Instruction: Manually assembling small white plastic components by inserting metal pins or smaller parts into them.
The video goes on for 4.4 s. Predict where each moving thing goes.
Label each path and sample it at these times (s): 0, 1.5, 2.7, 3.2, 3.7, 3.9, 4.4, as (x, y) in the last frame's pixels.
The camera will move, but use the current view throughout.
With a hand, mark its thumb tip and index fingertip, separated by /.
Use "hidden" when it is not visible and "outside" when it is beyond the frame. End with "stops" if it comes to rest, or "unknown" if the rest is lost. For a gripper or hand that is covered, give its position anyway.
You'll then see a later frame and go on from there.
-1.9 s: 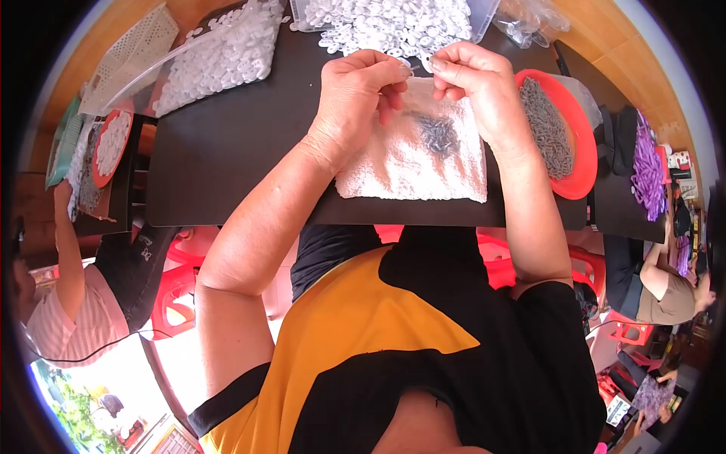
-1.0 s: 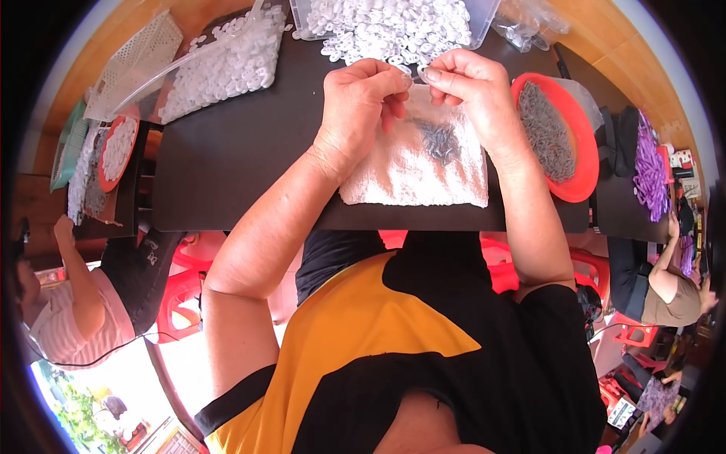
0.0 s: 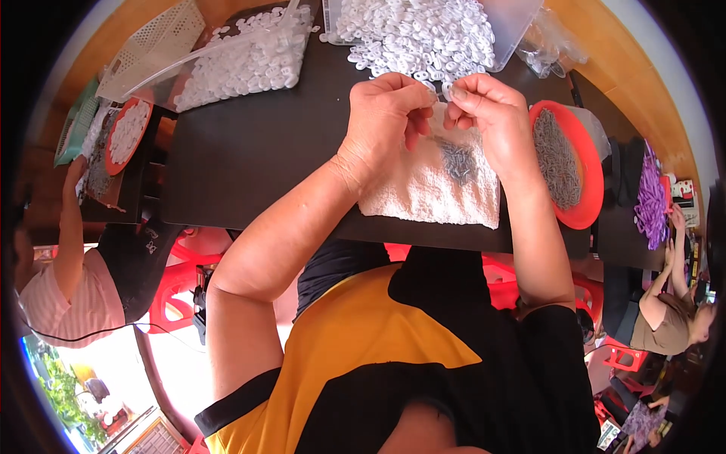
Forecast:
small white oval plastic piece: (447, 91) (450, 113) (441, 120) (323, 74) hidden hidden hidden
left hand: (432, 95)/(428, 100) (463, 131)/(455, 101) (464, 134)/(450, 120) (349, 17)/(335, 5) outside outside (385, 72)/(385, 56)
right hand: (458, 93)/(450, 95) (462, 102)/(460, 120) (456, 111)/(443, 127) (463, 117)/(461, 109) (445, 132)/(443, 127) (450, 130)/(445, 127) (448, 133)/(439, 129)

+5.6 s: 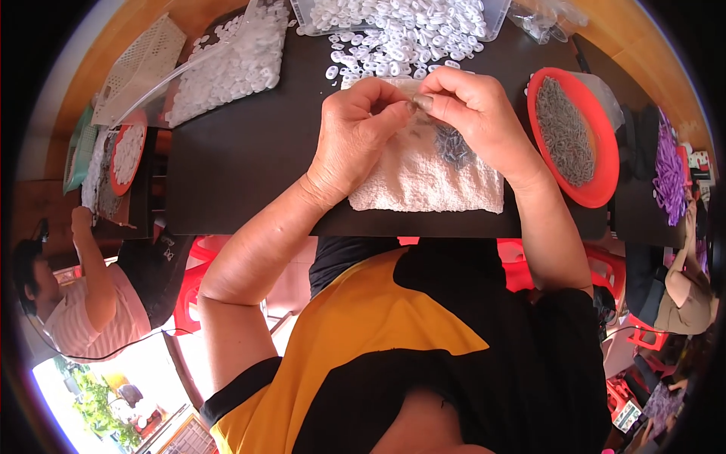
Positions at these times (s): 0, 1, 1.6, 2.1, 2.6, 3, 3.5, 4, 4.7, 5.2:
small white oval plastic piece: hidden hidden hidden (433, 71) (432, 75) (424, 77) stops
left hand: (407, 105)/(407, 105) (341, 66)/(342, 61) (347, 72)/(342, 66) (407, 71)/(405, 68) (432, 83)/(426, 81) (415, 75)/(419, 81) (415, 82)/(419, 85) stops
right hand: (429, 102)/(428, 101) (429, 106)/(424, 99) (426, 108)/(423, 101) (443, 75)/(442, 69) (448, 73)/(446, 68) (439, 77)/(434, 73) (437, 82)/(439, 76) (441, 84)/(438, 77) (441, 87)/(437, 79) (437, 87)/(431, 80)

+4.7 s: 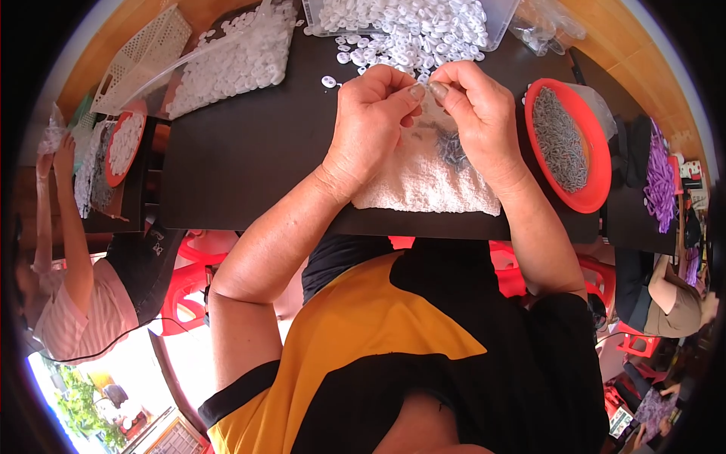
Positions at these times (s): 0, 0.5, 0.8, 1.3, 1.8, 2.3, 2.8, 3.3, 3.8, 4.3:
left hand: (420, 89)/(417, 94) (417, 88)/(418, 90) (417, 89)/(421, 89) (414, 89)/(418, 94) (407, 95)/(412, 104) (405, 92)/(409, 96) (401, 86)/(406, 91) (379, 73)/(384, 82) (384, 68)/(386, 78) (385, 64)/(389, 73)
right hand: (444, 90)/(441, 82) (440, 90)/(434, 83) (443, 87)/(438, 78) (444, 91)/(435, 79) (436, 97)/(427, 88) (433, 96)/(421, 86) (447, 89)/(436, 79) (402, 431)/(386, 420) (335, 451)/(315, 438) (287, 403)/(278, 389)

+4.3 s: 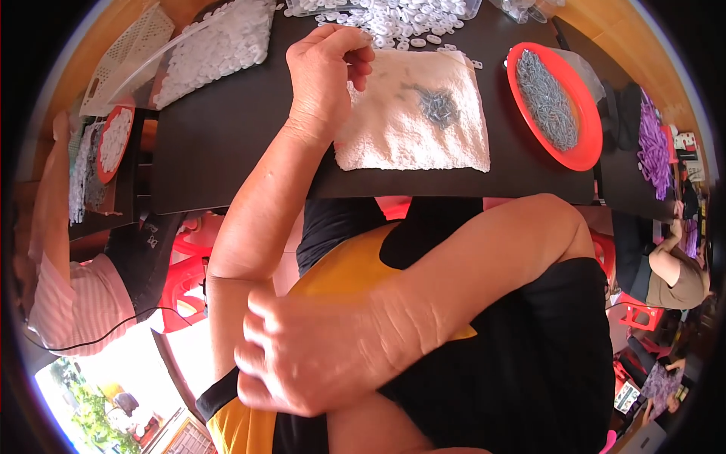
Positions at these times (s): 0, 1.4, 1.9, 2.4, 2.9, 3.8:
left hand: (359, 34)/(364, 43) (344, 32)/(350, 37) (338, 33)/(349, 35) (331, 28)/(355, 31) (329, 27)/(351, 29) (377, 37)/(383, 41)
right hand: (280, 378)/(270, 362) (409, 61)/(399, 63) (382, 66)/(375, 60) (338, 84)/(336, 78) (341, 79)/(340, 74) (401, 35)/(398, 34)

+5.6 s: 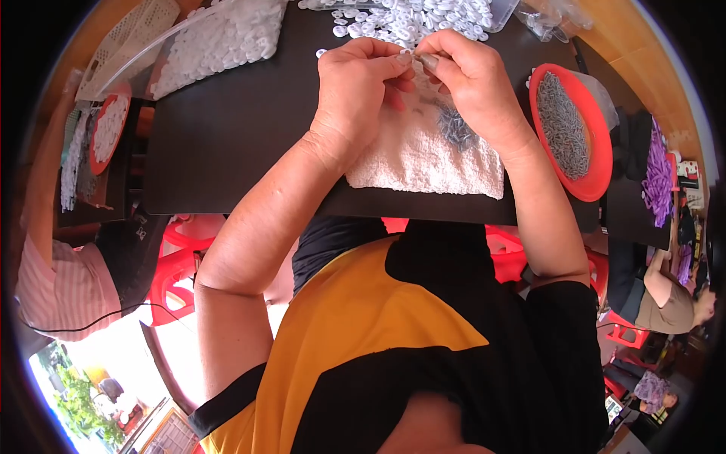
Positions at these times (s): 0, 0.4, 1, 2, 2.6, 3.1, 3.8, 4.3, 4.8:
left hand: (404, 57)/(405, 57) (406, 56)/(406, 57) (406, 56)/(408, 58) (401, 56)/(404, 59) (408, 61)/(410, 64) (409, 69)/(408, 72) unknown
right hand: (433, 57)/(421, 53) (437, 59)/(427, 48) (436, 58)/(428, 47) (431, 64)/(419, 52) (431, 64)/(422, 50) (433, 68)/(422, 56) (433, 61)/(415, 37) (436, 62)/(418, 42) (435, 66)/(421, 53)

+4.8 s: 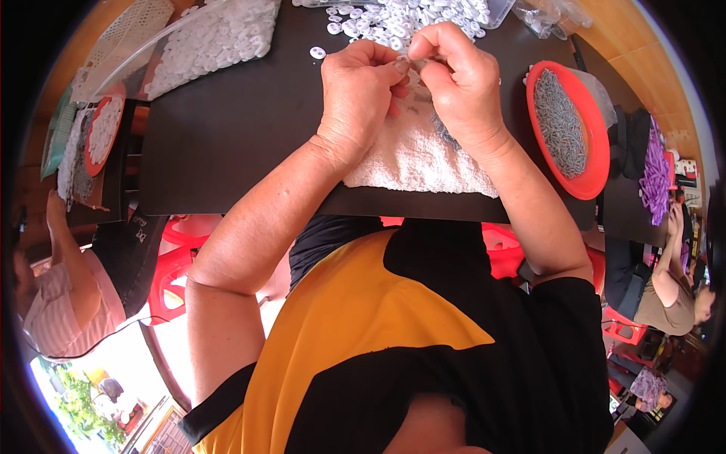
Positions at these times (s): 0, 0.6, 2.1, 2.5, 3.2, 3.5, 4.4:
left hand: (405, 63)/(404, 66) (402, 60)/(400, 60) (401, 59)/(401, 61) (404, 63)/(404, 65) (397, 58)/(398, 60) (396, 57)/(398, 58) (389, 49)/(401, 56)
right hand: (432, 64)/(417, 50) (428, 60)/(412, 35) (431, 62)/(409, 43) (431, 64)/(417, 49) (430, 61)/(411, 35) (431, 56)/(413, 34) (411, 58)/(408, 48)

